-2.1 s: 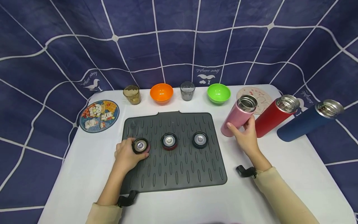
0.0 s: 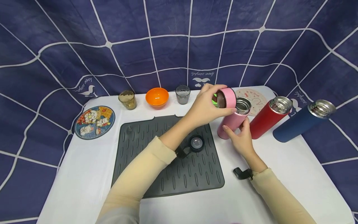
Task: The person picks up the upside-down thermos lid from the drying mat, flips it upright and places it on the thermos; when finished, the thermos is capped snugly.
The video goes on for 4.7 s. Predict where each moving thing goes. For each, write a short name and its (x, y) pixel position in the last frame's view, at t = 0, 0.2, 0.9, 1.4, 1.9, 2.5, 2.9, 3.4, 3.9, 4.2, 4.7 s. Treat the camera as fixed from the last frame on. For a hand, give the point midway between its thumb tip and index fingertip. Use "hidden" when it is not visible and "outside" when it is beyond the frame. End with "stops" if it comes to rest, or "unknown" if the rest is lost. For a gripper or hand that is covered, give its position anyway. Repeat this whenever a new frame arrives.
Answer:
pink thermos lid: (225, 99) (233, 97) (248, 101) (242, 103) stops
left hand: (231, 98) (238, 96) (251, 98) (246, 99) (244, 102) (243, 101) (243, 103) (241, 103) (243, 100) (247, 104) (247, 103)

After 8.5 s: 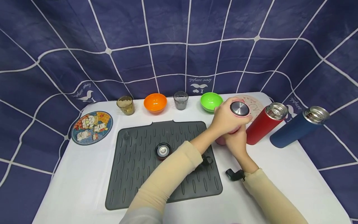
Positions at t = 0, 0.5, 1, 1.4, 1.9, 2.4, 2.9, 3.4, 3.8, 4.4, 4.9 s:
left hand: (247, 109) (248, 110) (247, 109) (248, 112) (245, 110) (246, 112) (246, 110) (246, 110) (246, 112) (244, 109) (196, 129)
right hand: (227, 123) (225, 123) (226, 125) (223, 124) (223, 126) (222, 125) (221, 125) (223, 125) (221, 127) (224, 125) (248, 139)

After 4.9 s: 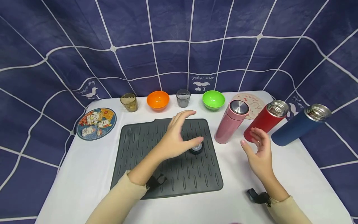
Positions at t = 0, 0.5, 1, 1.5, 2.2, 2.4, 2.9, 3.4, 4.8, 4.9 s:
red thermos lid: (165, 147) (165, 147) (166, 147) (166, 147) (179, 140) (203, 141) (258, 130) (282, 119) (285, 110) (286, 109)
left hand: (198, 125) (163, 143) (165, 147) (165, 147) (183, 141) (207, 142) (264, 123) (289, 117) (288, 107) (289, 107)
right hand: (249, 136) (268, 132) (264, 121) (262, 120) (262, 122) (262, 122) (263, 125) unknown

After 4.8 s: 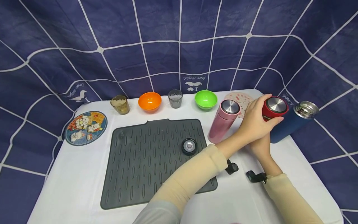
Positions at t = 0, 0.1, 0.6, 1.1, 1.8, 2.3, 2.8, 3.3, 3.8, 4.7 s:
left hand: (278, 106) (279, 106) (273, 105) (274, 106) (271, 106) (271, 106) (272, 107) (270, 106) (274, 105) (276, 105)

